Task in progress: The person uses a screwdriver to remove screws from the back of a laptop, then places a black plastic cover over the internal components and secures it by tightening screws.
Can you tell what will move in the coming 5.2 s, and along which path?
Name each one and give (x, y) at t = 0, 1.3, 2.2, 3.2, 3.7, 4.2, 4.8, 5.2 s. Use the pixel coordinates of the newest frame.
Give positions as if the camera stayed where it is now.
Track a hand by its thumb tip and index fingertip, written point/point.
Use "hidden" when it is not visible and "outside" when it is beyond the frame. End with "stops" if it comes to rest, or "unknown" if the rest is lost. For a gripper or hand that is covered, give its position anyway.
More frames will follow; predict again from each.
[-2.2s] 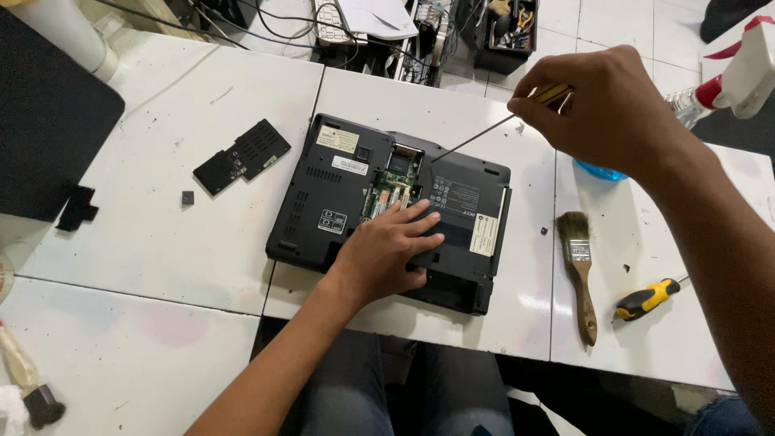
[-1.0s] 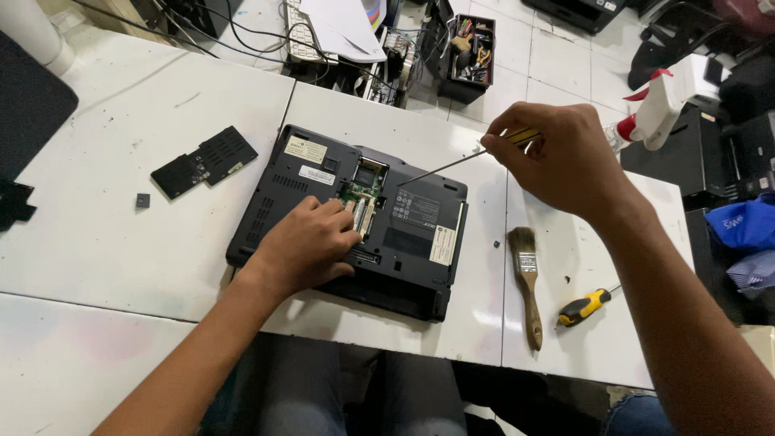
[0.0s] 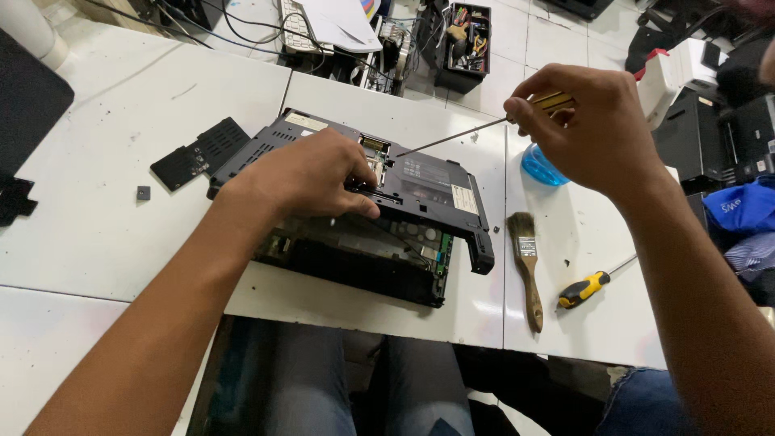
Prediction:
black laptop: (357, 196) (351, 208) (351, 208) (370, 217) stops
black vented plastic cover: (200, 154) (200, 154) (200, 154) (200, 154) (200, 154) (200, 154) (228, 151) (343, 183)
long screwdriver with yellow and black striped handle: (494, 124) (503, 124) (518, 131) (461, 200) (455, 175) (439, 184) stops
left hand: (375, 217)/(374, 193) (356, 259)/(359, 226) (309, 208)/(314, 179) (337, 215)/(341, 182) (347, 208)/(335, 176) (298, 171)/(301, 149) (239, 157)/(229, 135) (346, 171)/(342, 162)
right hand: (508, 106)/(516, 107) (517, 108)/(524, 109) (493, 122)/(499, 147) (446, 198)/(462, 200) (440, 179)/(454, 180) (427, 181)/(439, 169) stops

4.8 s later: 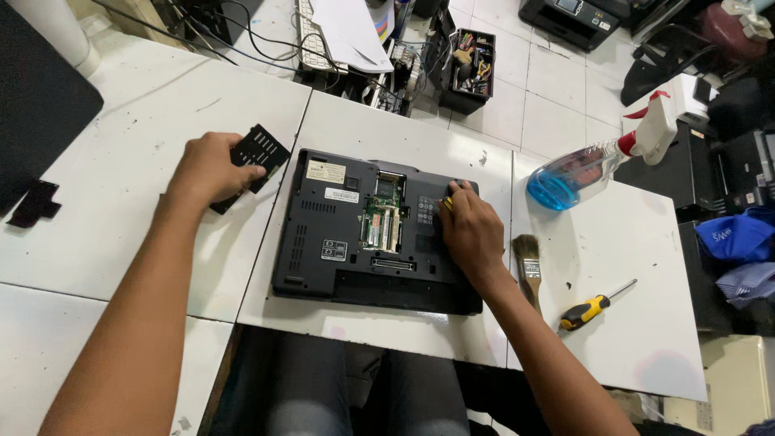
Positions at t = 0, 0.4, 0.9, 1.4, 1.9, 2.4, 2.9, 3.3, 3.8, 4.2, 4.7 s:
black vented plastic cover: (248, 163) (361, 200) (384, 210) (384, 212) (355, 197) (350, 201) (366, 175) (377, 201) (388, 202) (389, 201) (391, 209)
left hand: (258, 170)/(249, 148) (363, 189)/(359, 180) (387, 202)/(378, 190) (389, 203)/(368, 190) (359, 188)/(340, 176) (352, 188)/(334, 177) (366, 187)/(338, 168) (368, 204)/(370, 208) (391, 242)/(369, 195) (378, 249)/(391, 158) (382, 260)/(389, 174)

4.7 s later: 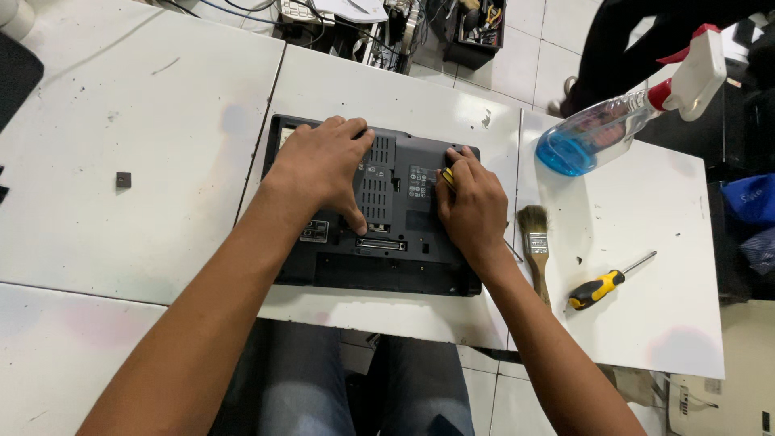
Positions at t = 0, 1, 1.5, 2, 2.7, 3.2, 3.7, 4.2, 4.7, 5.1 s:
long screwdriver with yellow and black striped handle: (449, 178) (451, 178) (452, 178) (450, 178) (449, 177) (449, 180) (453, 179) (398, 109) (402, 124) (430, 70)
left hand: (367, 237)/(373, 138) (393, 238)/(372, 152) (361, 234)/(359, 188) (372, 233)/(359, 192) (380, 220)/(338, 155) (385, 223)/(371, 184) (403, 247)/(369, 199) (406, 271)/(367, 200) (354, 201)/(359, 178) (352, 210)/(359, 188)
right hand: (435, 173)/(446, 167) (435, 172)/(447, 168) (434, 172)/(446, 168) (435, 172)/(447, 170) (435, 172)/(447, 170) (434, 171)/(446, 170) (436, 170)/(446, 171) (380, 142)/(400, 134) (382, 151)/(404, 149) (406, 71)/(412, 102)

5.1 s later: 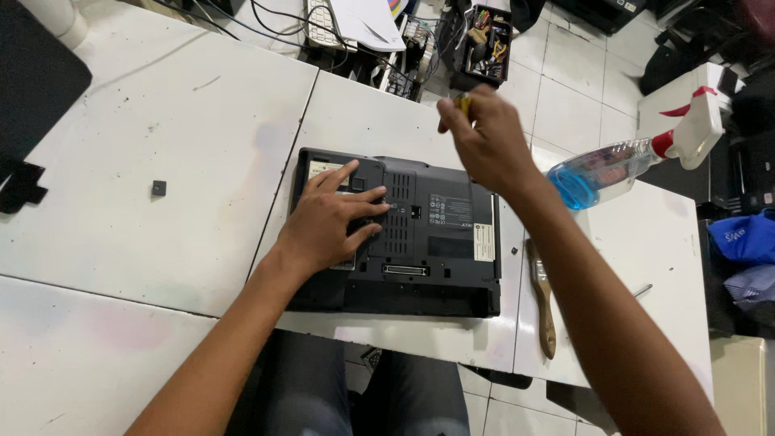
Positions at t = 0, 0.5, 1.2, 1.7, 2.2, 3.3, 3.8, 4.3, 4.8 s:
long screwdriver with yellow and black striped handle: (465, 109) (458, 234) (443, 242) (445, 240) (440, 238) (411, 250) (417, 253) (412, 239) (417, 244)
left hand: (379, 230)/(386, 209) (379, 243)/(386, 216) stops
right hand: (444, 108)/(445, 135) (468, 216)/(464, 224) (455, 226)/(456, 238) (456, 225)/(455, 233) (448, 224)/(448, 230) (420, 267)/(404, 255) (416, 240)/(422, 248) (425, 235)/(404, 235) (432, 252)/(429, 234)

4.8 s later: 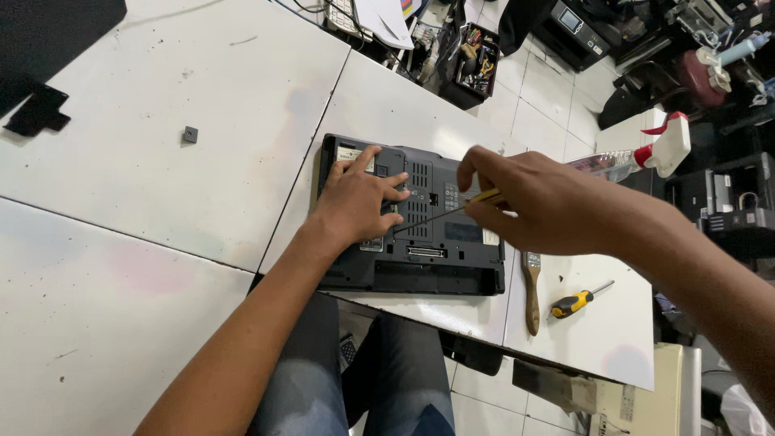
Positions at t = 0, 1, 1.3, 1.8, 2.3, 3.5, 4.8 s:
long screwdriver with yellow and black striped handle: (461, 207) (460, 214) (457, 205) (450, 195) (453, 209) (446, 205) (453, 208)
right hand: (476, 214)/(471, 200) (469, 219)/(471, 222) (457, 191)/(471, 190) (470, 199)/(466, 192) (466, 203)/(469, 206) (457, 204)/(446, 184) (448, 210)/(449, 204)

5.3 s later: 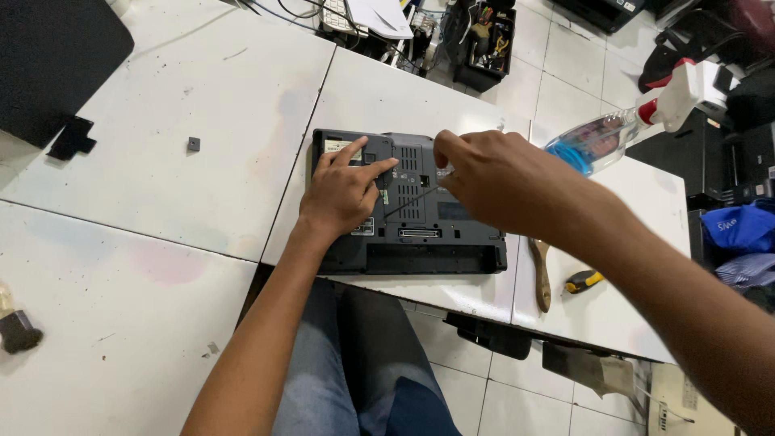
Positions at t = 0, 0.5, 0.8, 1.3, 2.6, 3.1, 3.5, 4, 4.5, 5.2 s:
long screwdriver with yellow and black striped handle: (432, 189) (438, 196) (427, 204) (465, 152) (448, 161) (420, 151) (417, 125) (419, 131) (423, 120) (422, 135)
left hand: (370, 181)/(392, 161) (369, 187)/(395, 158) (373, 186)/(391, 147) (386, 196)/(389, 142) (394, 207)/(391, 166) (378, 185)/(387, 150) (415, 153)/(417, 147) (423, 157)/(422, 151) (424, 146)/(416, 151) (420, 175)/(404, 143)
right hand: (449, 188)/(445, 170) (436, 191)/(457, 204) (438, 214)/(451, 207) (470, 148)/(467, 154) (456, 159)/(454, 157) (420, 137)/(461, 152) (427, 129)/(419, 114) (409, 111)/(437, 130) (412, 129)/(422, 117) (421, 130)/(433, 129)

